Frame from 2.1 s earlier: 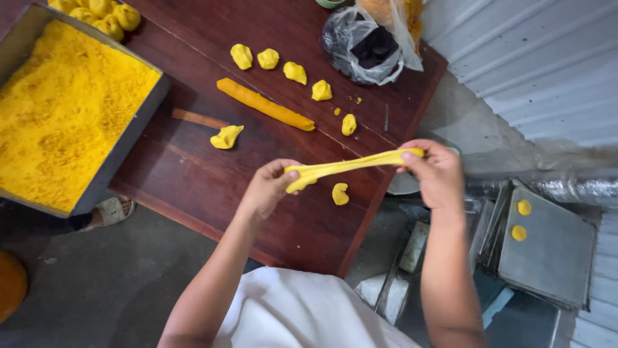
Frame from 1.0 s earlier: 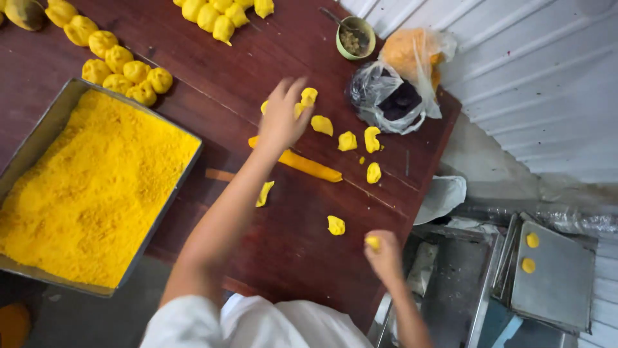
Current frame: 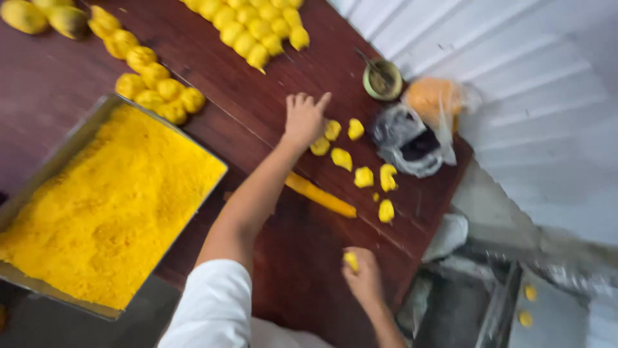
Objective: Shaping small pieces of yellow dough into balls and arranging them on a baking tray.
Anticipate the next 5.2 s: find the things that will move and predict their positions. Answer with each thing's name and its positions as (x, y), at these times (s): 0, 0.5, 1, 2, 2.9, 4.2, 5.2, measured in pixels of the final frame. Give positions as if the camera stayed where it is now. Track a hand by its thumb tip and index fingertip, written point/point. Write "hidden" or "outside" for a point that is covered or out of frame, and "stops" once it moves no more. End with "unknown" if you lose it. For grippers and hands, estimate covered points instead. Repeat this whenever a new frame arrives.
yellow dough piece: (293, 167) (307, 117) stops
yellow dough piece: (351, 261) (355, 148) stops
yellow dough piece: hidden hidden hidden hidden (342, 281) (274, 101) (269, 104)
yellow dough piece: hidden hidden hidden (245, 56) (293, 263) stops
left hand: (324, 123)/(325, 100) (301, 47)/(302, 29) (362, 124)/(360, 102) (270, 61)/(270, 52) (358, 305)/(351, 283) (282, 109)/(271, 90) (288, 262)/(288, 256)
right hand: (348, 264)/(349, 250) (358, 202)/(368, 182) (387, 220)/(398, 202) (386, 247)/(382, 234) (365, 301)/(361, 283) (334, 203)/(341, 188) (329, 281)/(327, 273)

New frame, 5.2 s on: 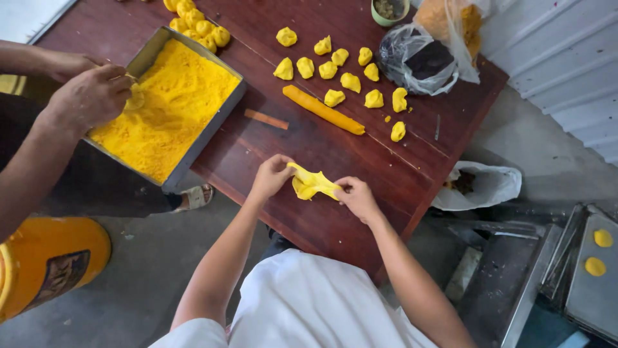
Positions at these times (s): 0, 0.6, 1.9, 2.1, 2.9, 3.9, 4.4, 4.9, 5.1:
yellow dough piece: (311, 183) (289, 165) (290, 23) (293, 25) (303, 30) stops
yellow dough piece: hidden (396, 187) (346, 31) stops
yellow dough piece: hidden hidden (304, 172) (298, 177) (378, 112) (327, 11) stops
yellow dough piece: hidden hidden hidden hidden (273, 137) (270, 40) stops
yellow dough piece: hidden hidden hidden hidden hidden outside outside (337, 152) (344, 167)
left hand: (294, 169)/(295, 165) (269, 148)/(267, 141) (272, 4)/outside (296, 21)/outside (265, 113)/(269, 106) outside outside (335, 166)/(341, 137) (327, 178)/(341, 169)
right hand: (334, 191)/(334, 186) (396, 190)/(398, 179) (295, 167)/(298, 150) (291, 171)/(300, 144) (357, 94)/(361, 79) (351, 131)/(360, 124) (328, 109)/(334, 100) (351, 159)/(348, 144) (352, 188)/(357, 170)

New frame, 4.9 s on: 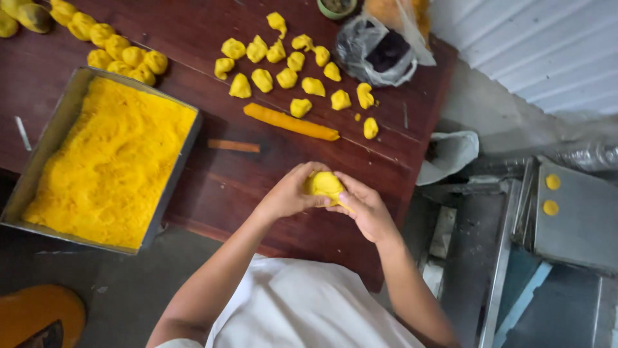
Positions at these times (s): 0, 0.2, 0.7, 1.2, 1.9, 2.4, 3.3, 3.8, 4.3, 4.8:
yellow dough piece: (326, 187) (331, 197) (311, 199) (317, 201) (313, 218) (358, 212) (320, 209) (318, 196) (313, 189) (364, 176)
yellow dough piece: hidden hidden hidden hidden hidden (241, 189) (263, 199) stops
left hand: (328, 201)/(327, 171) (322, 215)/(337, 208) (311, 207)/(315, 187) (251, 197)/(250, 181) (295, 212)/(292, 203) (241, 196)/(238, 189) (321, 230)/(322, 185) (304, 196)/(304, 186) (321, 214)/(310, 184) (272, 260)/(269, 242)
right hand: (343, 193)/(334, 175) (348, 217)/(348, 198) (310, 217)/(321, 188) (317, 212)/(326, 185) (323, 230)/(320, 212) (376, 219)/(375, 208) (335, 219)/(333, 214) (334, 199)/(332, 193) (325, 206)/(320, 192) (387, 199)/(383, 183)

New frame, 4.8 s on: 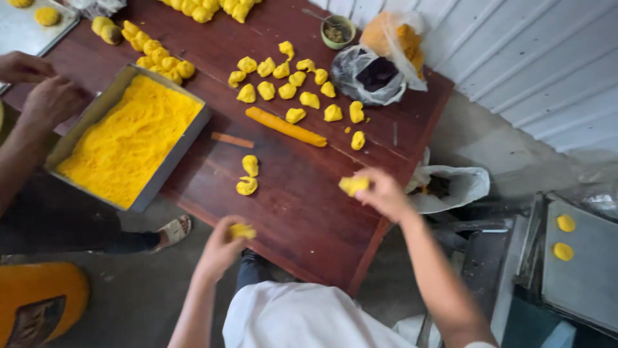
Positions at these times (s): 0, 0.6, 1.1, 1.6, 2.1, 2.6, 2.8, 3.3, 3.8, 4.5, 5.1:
yellow dough piece: (353, 185) (373, 120) stops
yellow dough piece: (250, 165) (250, 165) (250, 165) (318, 167) (394, 111) stops
yellow dough piece: (247, 186) (247, 186) (223, 200) (276, 108) (271, 104) stops
yellow dough piece: (241, 231) (245, 186) (215, 209) (245, 175) (277, 141) (450, 110) (411, 102) stops
yellow dough piece: hidden hidden hidden hidden hidden hidden hidden hidden (232, 9) (290, 172) (327, 181)
left hand: (244, 240)/(244, 223) (260, 188)/(241, 176) (218, 196)/(216, 193) (276, 106)/(270, 97) (280, 138)/(274, 118) (295, 149)/(280, 122) (265, 130)/(250, 104) outside outside (262, 175)/(266, 166) (300, 203)/(302, 190)
right hand: (358, 194)/(356, 178) (340, 177)/(346, 177) (244, 174)/(250, 153) (311, 163)/(318, 153) (406, 108)/(411, 103) (451, 103)/(459, 94) (391, 120)/(409, 104) (269, 163)/(270, 149) (279, 184)/(279, 172) (298, 168)/(292, 164) (318, 184)/(317, 176)

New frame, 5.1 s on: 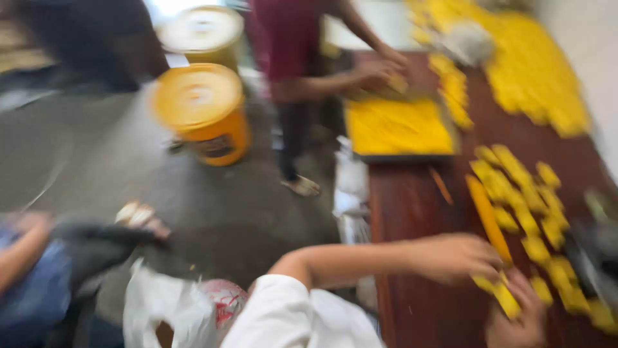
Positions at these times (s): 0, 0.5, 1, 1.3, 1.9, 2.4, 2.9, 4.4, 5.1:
yellow dough piece: (500, 292) (410, 283) (412, 274) (438, 280) outside (563, 328) stops
curved yellow dough piece: hidden hidden hidden hidden (406, 234) (402, 215) (426, 216) stops
yellow dough piece: hidden hidden hidden hidden (444, 272) (436, 252) (461, 294) (454, 320) hidden
left hand: (472, 280)/(489, 276) (423, 263)/(432, 246) (418, 250)/(425, 245) (393, 217)/(394, 211) (402, 249)/(419, 233) (397, 206)/(408, 207) (451, 281)/(481, 272) (445, 329)/(472, 314) (476, 317)/(495, 294)
right hand: (491, 284)/(500, 280) (441, 287)/(459, 280) (443, 283)/(448, 276) (474, 301)/(472, 299) outside (443, 271)/(454, 261) (458, 309)/(462, 307) (493, 347)/(497, 341) outside

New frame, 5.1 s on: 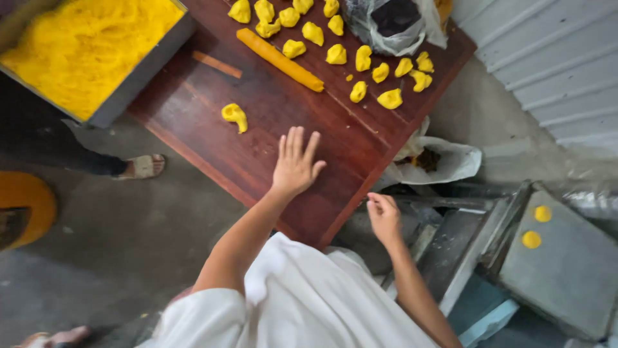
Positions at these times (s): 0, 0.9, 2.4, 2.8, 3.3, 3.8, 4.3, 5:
yellow dough piece: hidden (296, 180) (324, 178) (327, 191) (321, 191) (323, 190) (334, 192) (350, 194)
left hand: (325, 161)/(319, 134) (293, 183)/(288, 173) (323, 177)/(319, 165) (330, 198)/(327, 181) (323, 203)/(317, 179) (321, 196)/(319, 189) (271, 179)/(259, 164) (273, 176)/(265, 164)
right hand: (370, 202)/(371, 194) (315, 103)/(323, 85) (333, 195)/(329, 170) (336, 193)/(334, 184) (329, 196)/(327, 183) (326, 196)/(325, 187) (288, 187)/(296, 155) (353, 200)/(353, 190)

